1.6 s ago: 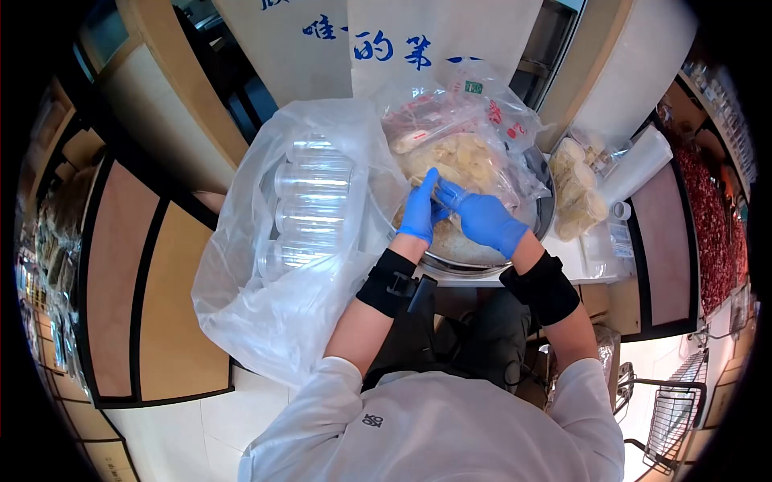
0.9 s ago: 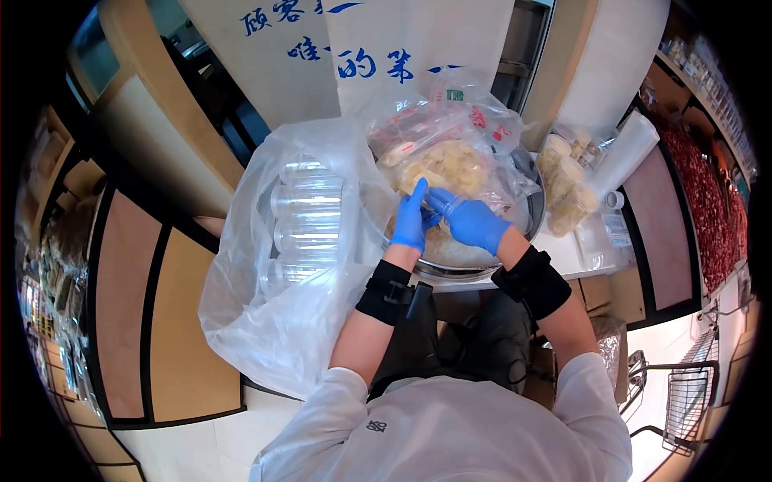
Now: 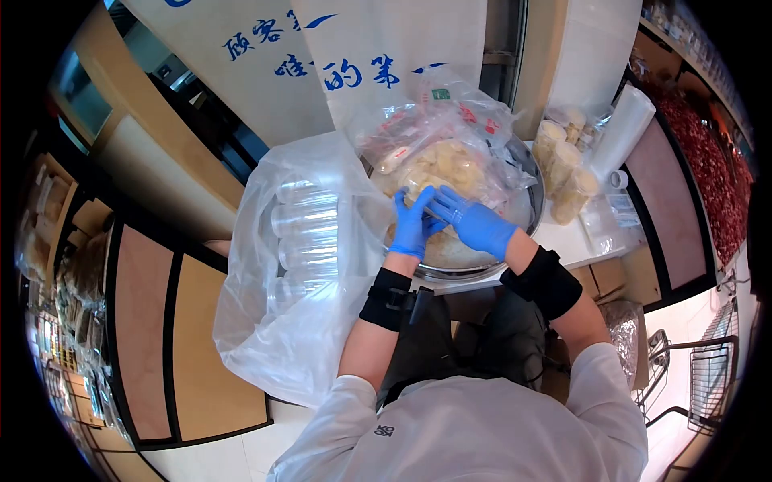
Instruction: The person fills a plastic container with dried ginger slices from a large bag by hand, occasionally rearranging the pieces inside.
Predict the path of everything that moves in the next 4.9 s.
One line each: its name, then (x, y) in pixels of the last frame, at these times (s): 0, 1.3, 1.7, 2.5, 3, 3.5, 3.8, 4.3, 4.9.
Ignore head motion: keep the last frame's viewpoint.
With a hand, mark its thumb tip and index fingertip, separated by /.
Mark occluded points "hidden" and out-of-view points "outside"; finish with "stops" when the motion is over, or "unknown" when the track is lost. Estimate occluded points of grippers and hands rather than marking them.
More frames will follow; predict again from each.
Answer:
clear plastic jar: (425, 210) (422, 191) (421, 199) (418, 192) (417, 192) (414, 188) (414, 189) (420, 189) (423, 194)
left hand: (427, 188)/(412, 186) (397, 182)/(418, 186) (414, 189)/(423, 175) (396, 186)/(414, 188) stops
right hand: (451, 213)/(428, 200) (489, 194)/(480, 192) (468, 210)/(468, 203) (468, 226)/(466, 204) (454, 221)/(452, 215) (461, 197)/(458, 196) (470, 183)/(467, 177) (462, 207)/(467, 198) (509, 187)/(511, 179)

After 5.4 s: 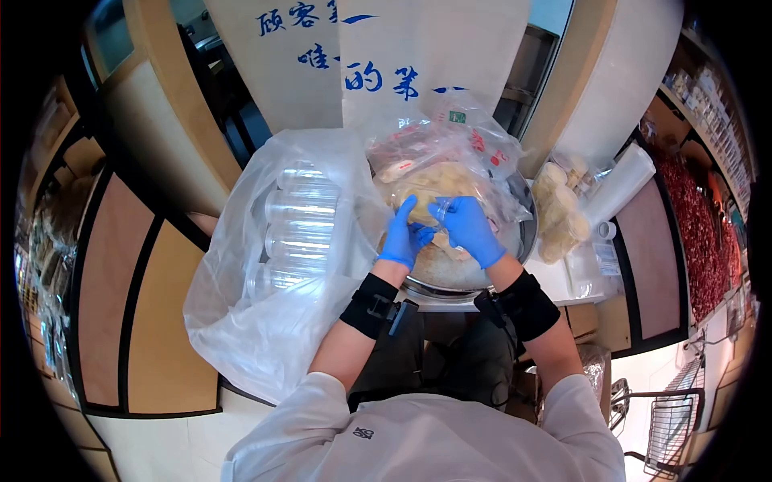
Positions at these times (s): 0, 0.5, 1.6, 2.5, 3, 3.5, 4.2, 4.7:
dried ginger slice: hidden hidden hidden hidden hidden hidden (446, 211) (427, 210)
left hand: (412, 195)/(424, 200) (415, 199)/(421, 201) (389, 194)/(418, 193) (391, 194)/(420, 192) (391, 195)/(421, 193) (391, 195)/(419, 192) (390, 195)/(411, 196) (400, 193)/(419, 200)
right hand: (433, 209)/(436, 205) (446, 223)/(425, 207) (456, 220)/(458, 202) (458, 212)/(463, 198) (461, 212)/(461, 204) (472, 207)/(475, 206) (471, 219)/(466, 211) (457, 215)/(447, 206)

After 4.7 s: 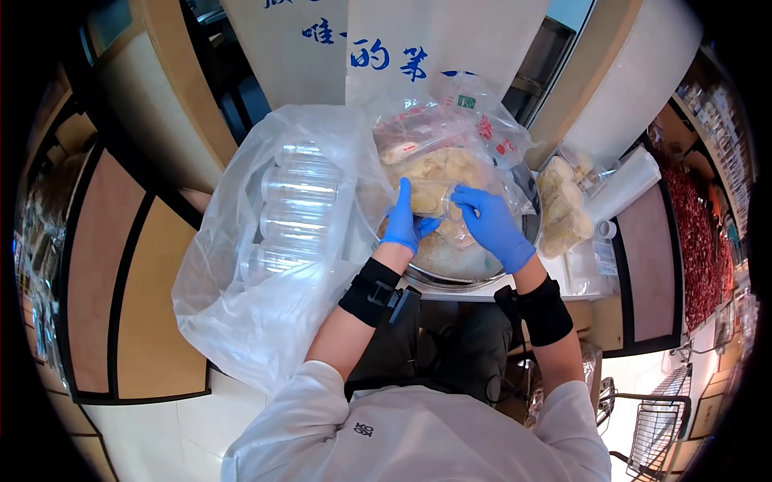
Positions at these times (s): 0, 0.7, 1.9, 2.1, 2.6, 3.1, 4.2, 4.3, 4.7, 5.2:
left hand: (406, 176)/(425, 184) (405, 177)/(419, 182) (425, 182)/(425, 187) (403, 178)/(415, 183) stops
right hand: (465, 203)/(455, 193) (472, 206)/(459, 188) (460, 228)/(440, 210) (487, 198)/(475, 188) (451, 215)/(456, 195) (455, 217)/(452, 207) (456, 224)/(465, 213) (456, 225)/(465, 214) (448, 226)/(454, 204) (460, 216)/(460, 205)

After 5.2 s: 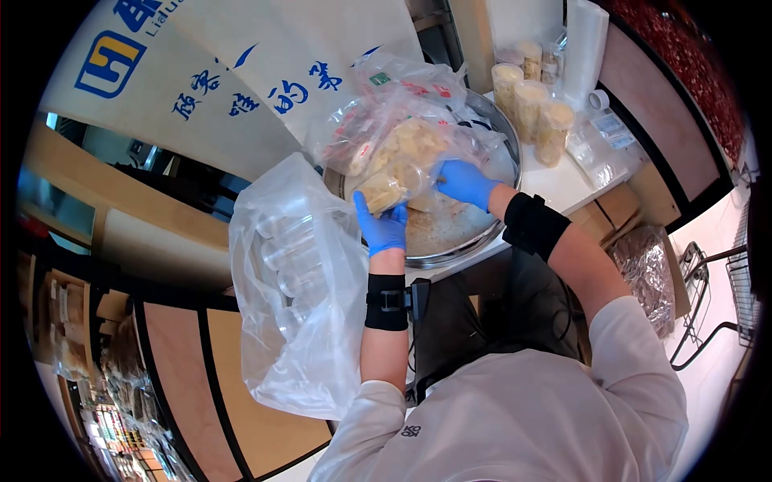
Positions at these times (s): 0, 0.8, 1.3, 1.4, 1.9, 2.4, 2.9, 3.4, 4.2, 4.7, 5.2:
dried ginger slice: (440, 180) (388, 183) (385, 184) (390, 184) (392, 186) (390, 188) hidden hidden hidden hidden hidden
left hand: (355, 191)/(375, 184) (363, 185)/(383, 178) (359, 187)/(379, 182) (361, 187)/(380, 181) (371, 182)/(386, 180) (372, 182)/(387, 182) (365, 186)/(388, 177) stops
right hand: (435, 184)/(431, 173) (407, 176)/(406, 169) (430, 175)/(422, 169) (423, 186)/(407, 179) (421, 191)/(403, 181) (421, 190)/(408, 186) (426, 222)/(393, 199) (433, 230)/(392, 201) (423, 196)/(396, 181) (421, 199)/(396, 181) (428, 202)/(409, 190)

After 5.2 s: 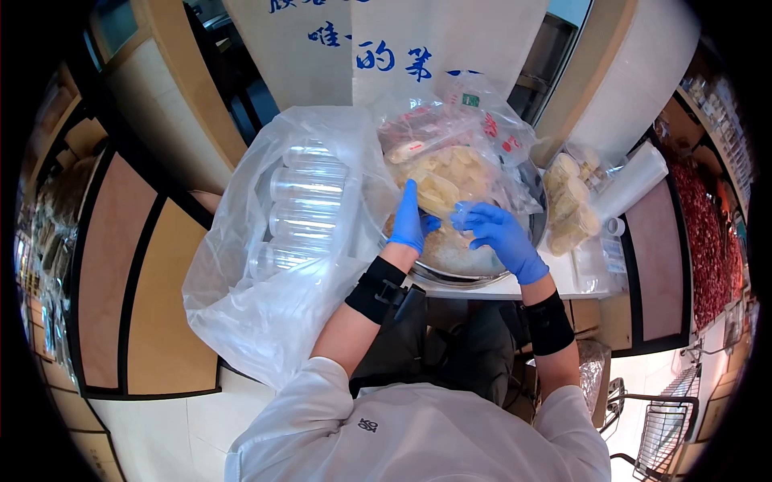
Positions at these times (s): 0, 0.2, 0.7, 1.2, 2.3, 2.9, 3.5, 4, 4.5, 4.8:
left hand: (412, 177)/(429, 182) (414, 179)/(430, 184) (413, 178)/(432, 181) (415, 178)/(432, 182) (414, 179)/(430, 181) (416, 178)/(433, 180) (420, 179)/(429, 183) (412, 178)/(429, 180) (424, 181)/(444, 183) (434, 182)/(454, 186)
right hand: (476, 226)/(463, 207) (473, 232)/(466, 210) (467, 227)/(449, 211) (468, 233)/(457, 208) (476, 239)/(450, 212) (464, 247)/(445, 202) (465, 253)/(439, 207) (464, 254)/(442, 211) (455, 238)/(444, 208) (467, 263)/(447, 206)

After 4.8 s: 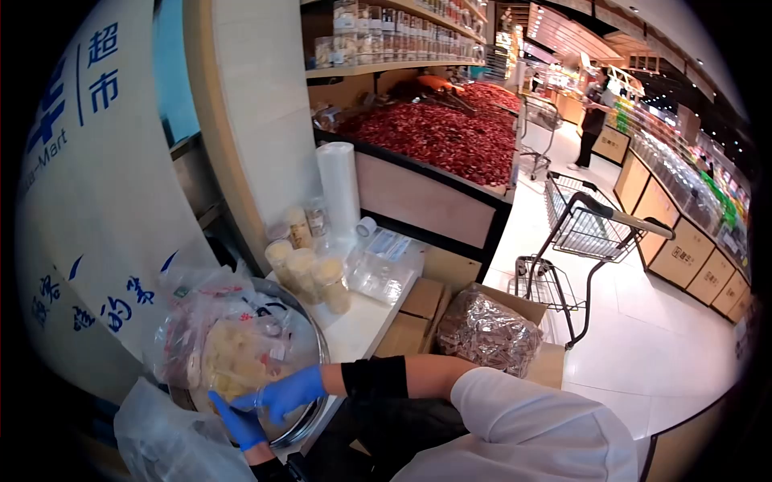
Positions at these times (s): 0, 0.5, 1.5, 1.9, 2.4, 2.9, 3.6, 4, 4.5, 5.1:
clear plastic jar: (246, 399) (235, 396) (219, 393) (219, 392) (220, 392) (221, 391) (219, 392) (224, 392) (231, 392) (230, 385)
large printed plastic bag of ginger slices: (229, 337) (229, 337) (220, 337) (215, 341) (211, 346) (209, 348) (205, 358) stops
long dried ginger slice: hidden hidden hidden hidden hidden hidden (256, 346) (228, 388) (225, 407) (222, 398)
left hand: (212, 392)/(227, 373) (206, 398)/(219, 376) (197, 413)/(204, 398) (196, 413)/(204, 396) (198, 411)/(206, 396) (198, 410)/(207, 395) (195, 412)/(206, 396) (197, 407)/(208, 391) (199, 402)/(214, 387) (202, 403)/(217, 385)
right hand: (282, 421)/(229, 406) (270, 424)/(229, 410) (256, 382)/(246, 367) (251, 374)/(248, 366) (256, 380)/(251, 378) (260, 360)/(261, 356) (265, 330)/(258, 322) (236, 373)/(230, 365) (240, 393)/(233, 394) (243, 386)/(243, 388)

